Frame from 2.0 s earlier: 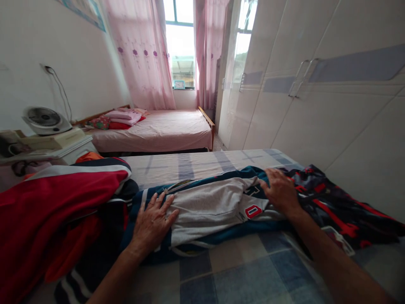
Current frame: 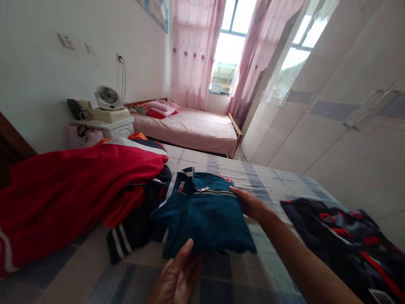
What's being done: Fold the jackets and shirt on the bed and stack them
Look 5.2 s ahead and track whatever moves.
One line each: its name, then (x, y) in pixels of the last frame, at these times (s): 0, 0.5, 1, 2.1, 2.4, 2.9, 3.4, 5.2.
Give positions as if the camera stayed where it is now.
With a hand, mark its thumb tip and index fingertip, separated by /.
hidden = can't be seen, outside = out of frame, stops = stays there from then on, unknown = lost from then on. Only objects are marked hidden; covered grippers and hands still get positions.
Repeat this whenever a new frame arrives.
teal zip jacket with letter patch: (206, 218) (228, 210) (223, 221) (226, 217) (226, 220) (233, 221) (256, 225) hidden
left hand: (189, 244)/(190, 238) (193, 191)/(197, 190) (202, 187)/(197, 184) (241, 170)/(239, 170) (240, 172)/(238, 170) (203, 211)/(195, 195) (224, 200)/(216, 200) (199, 208)/(201, 203)

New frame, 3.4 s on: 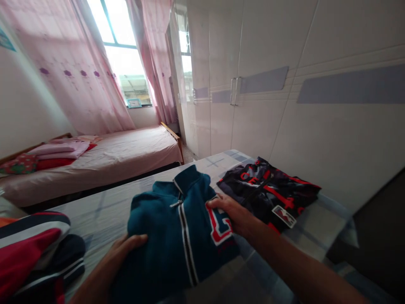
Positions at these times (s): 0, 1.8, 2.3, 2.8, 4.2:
teal zip jacket with letter patch: (177, 241) hidden hidden hidden (208, 207)
red, white and navy track jacket: (28, 258) (28, 258) (28, 258) (28, 258) (105, 292)
left hand: (146, 235)/(148, 235) (135, 259)/(138, 249) (130, 261)/(135, 244) unknown
right hand: (206, 208)/(206, 203) (192, 214)/(192, 206) unknown

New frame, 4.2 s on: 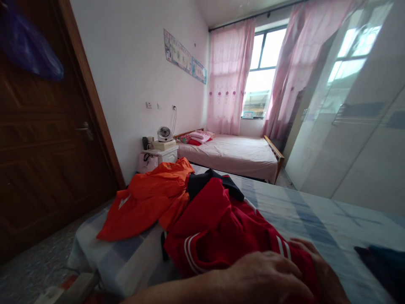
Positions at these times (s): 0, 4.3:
red, white and navy track jacket: (228, 232) (248, 252)
right hand: (297, 257)/(286, 247) (268, 157)/(264, 156)

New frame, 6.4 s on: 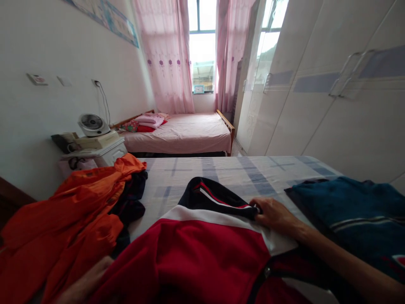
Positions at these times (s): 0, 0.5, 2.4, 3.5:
red, white and navy track jacket: (202, 253) (214, 206) (214, 251) (209, 222)
right hand: (257, 214)/(251, 207) (316, 134)/(319, 142) (318, 214)/(307, 212) (267, 176)/(266, 181)

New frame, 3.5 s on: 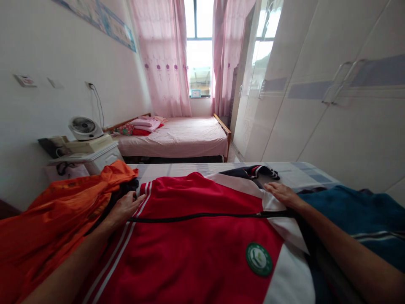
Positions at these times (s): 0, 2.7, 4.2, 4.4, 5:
red, white and navy track jacket: (202, 236) (211, 139) (209, 240) stops
left hand: (146, 195)/(140, 198) (124, 123)/(118, 113) (128, 232)/(132, 217) (144, 213)/(143, 210) (147, 207)/(143, 212)
right hand: (264, 184)/(263, 189) (302, 105)/(298, 107) (296, 229)/(291, 212) (243, 235)/(237, 222) (238, 237)/(231, 229)

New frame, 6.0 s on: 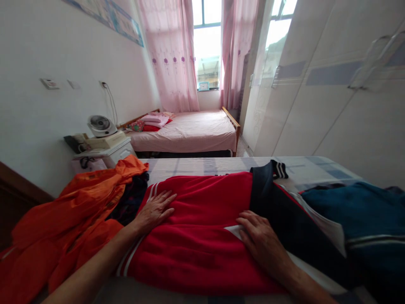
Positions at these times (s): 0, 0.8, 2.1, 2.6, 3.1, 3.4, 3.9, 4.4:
red, white and navy track jacket: (212, 230) (223, 225) (232, 227) (221, 234) (220, 235) (223, 234) (220, 235) (217, 232)
left hand: (173, 208)/(177, 196) (212, 194)/(215, 187) (193, 196)/(191, 194) (173, 273)/(186, 248) (150, 229)/(157, 220) (134, 261)/(146, 250) (131, 268)/(150, 257) (166, 248)/(174, 228)
right hand: (244, 230)/(236, 222) (239, 243)/(238, 248) (242, 247)/(228, 240) (261, 289)/(246, 289) (298, 253)/(286, 246) (321, 270)/(309, 259) (345, 291)/(320, 270) (262, 254)/(251, 236)

